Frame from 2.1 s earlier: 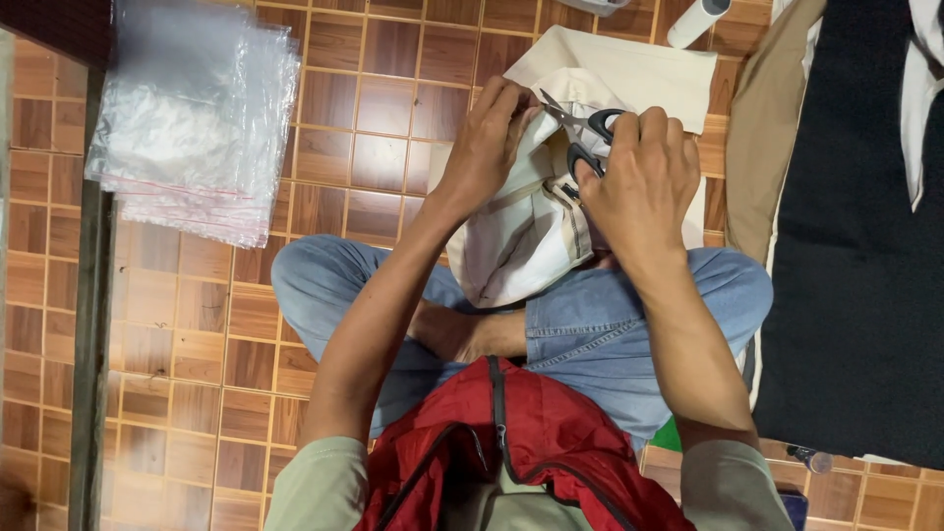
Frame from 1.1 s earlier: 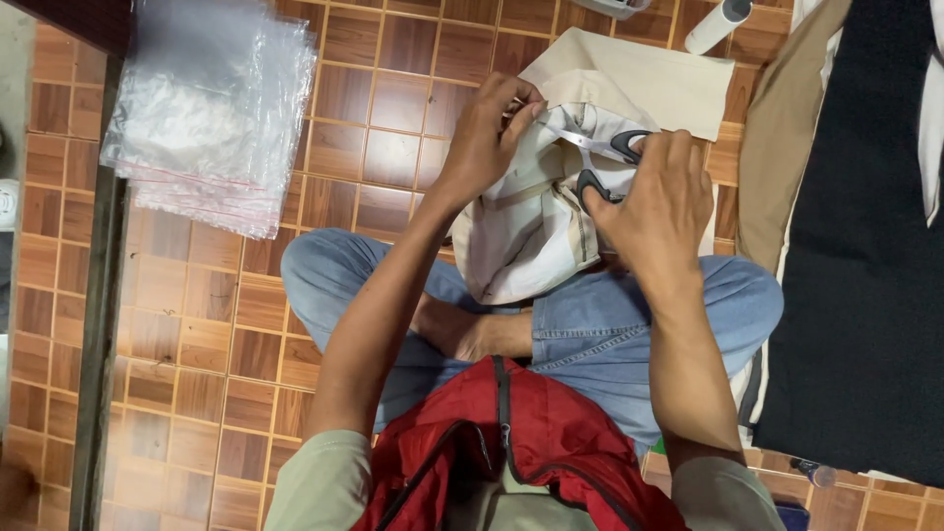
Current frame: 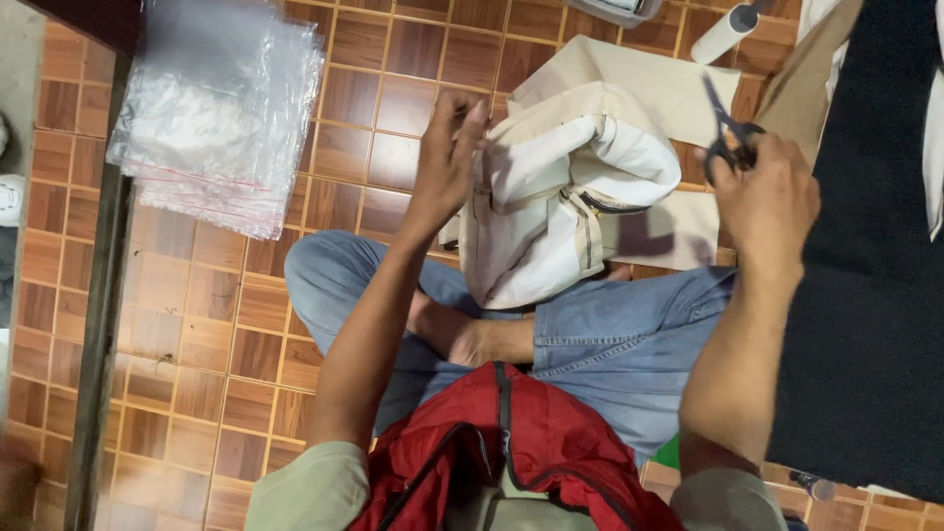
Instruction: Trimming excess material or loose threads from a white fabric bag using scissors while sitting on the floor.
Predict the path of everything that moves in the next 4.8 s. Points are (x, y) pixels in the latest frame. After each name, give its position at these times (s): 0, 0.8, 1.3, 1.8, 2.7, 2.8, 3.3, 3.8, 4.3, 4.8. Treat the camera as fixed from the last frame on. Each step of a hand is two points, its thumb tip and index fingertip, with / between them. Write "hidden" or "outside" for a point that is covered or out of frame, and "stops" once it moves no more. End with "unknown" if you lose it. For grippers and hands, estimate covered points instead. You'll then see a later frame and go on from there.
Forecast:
cream and white fabric bag: (558, 199) (561, 196) (561, 196) (566, 206) (549, 237) (549, 242) (537, 228) (545, 218) (574, 217) (561, 246)
black-handled scissors: (726, 125) (689, 235) stops
left hand: (479, 109)/(484, 113) (211, 325)/(223, 347) (183, 300)/(199, 316) (502, 185)/(498, 177) (569, 169)/(548, 180) (563, 226)/(550, 181) (461, 204)/(461, 197) (453, 196)/(493, 186) (474, 183)/(486, 159) (522, 196)/(539, 194)
right hand: (704, 152)/(747, 153) (723, 241)/(734, 254) (723, 155)/(740, 155) (631, 125)/(639, 113) (591, 231)/(593, 157) (593, 204)/(595, 190) (627, 168)/(630, 151) (658, 176)/(649, 158) (653, 162)/(649, 153) (572, 226)/(568, 179)

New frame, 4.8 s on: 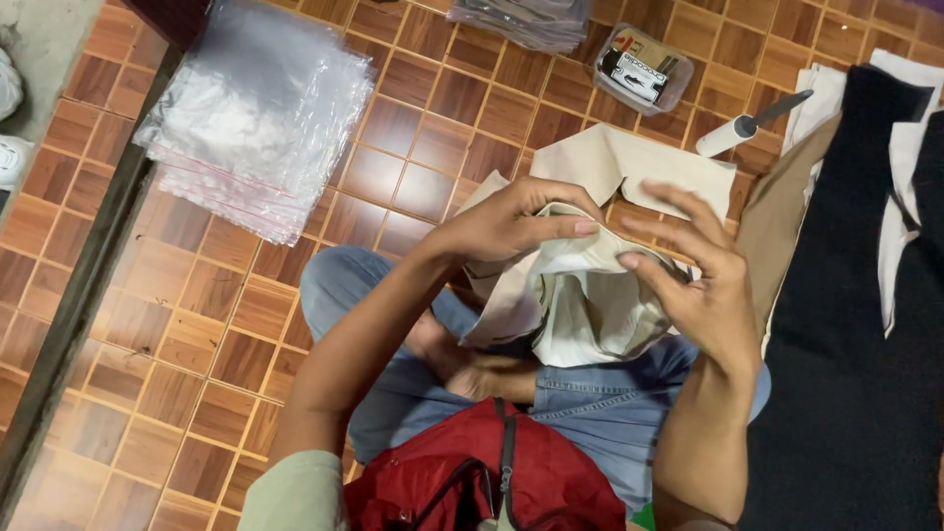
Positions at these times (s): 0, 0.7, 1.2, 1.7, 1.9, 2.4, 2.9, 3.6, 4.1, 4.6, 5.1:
cream and white fabric bag: (578, 288) (554, 281) (549, 281) (546, 282) (549, 283) (548, 283) (546, 283) (554, 284) (560, 286) stops
black-handled scissors: (691, 296) (691, 296) (691, 296) (691, 296) (691, 296) (691, 296) (689, 304) (653, 233) (599, 223) (601, 224) (639, 206)
left hand: (586, 231)/(598, 233) (561, 193)/(570, 174) (563, 170)/(576, 174) (569, 176)/(567, 181) (569, 179)/(570, 188) (570, 185)/(564, 188) (563, 186)/(559, 189) (571, 187)/(564, 190) (574, 185)/(569, 189) (575, 192)/(572, 194) (563, 186)/(559, 194)
right hand: (620, 266)/(624, 225) (583, 198)/(582, 195) (585, 195)/(584, 190) (582, 197)/(582, 190) (585, 197)/(583, 191) (700, 297)/(714, 303) (693, 325)/(704, 320) (659, 271)/(706, 235) (616, 256)/(666, 220) (630, 221)/(653, 211) (580, 232)/(625, 203)

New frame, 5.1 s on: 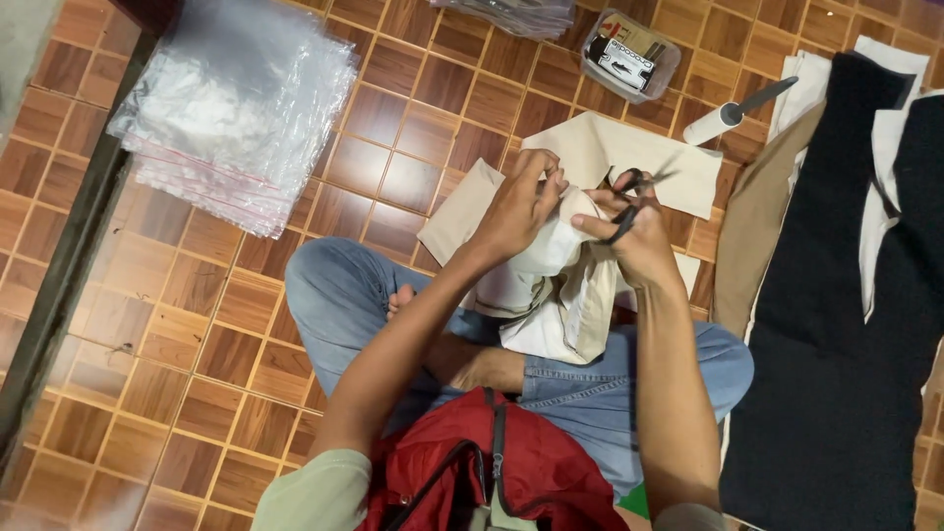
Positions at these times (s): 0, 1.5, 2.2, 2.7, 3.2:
cream and white fabric bag: (553, 280) (575, 245) (566, 256) (575, 269) (583, 267)
black-handled scissors: (637, 189) (824, 218) (775, 215) (803, 217) (787, 202)
left hand: (557, 172)/(553, 181) (513, 155)/(513, 144) (501, 195)/(500, 161) (551, 199)/(550, 204) (529, 217)/(531, 203)
right hand: (574, 219)/(617, 190) (683, 210)/(726, 195) (667, 224)/(711, 202) (645, 232)/(668, 203) (682, 211)/(733, 189)

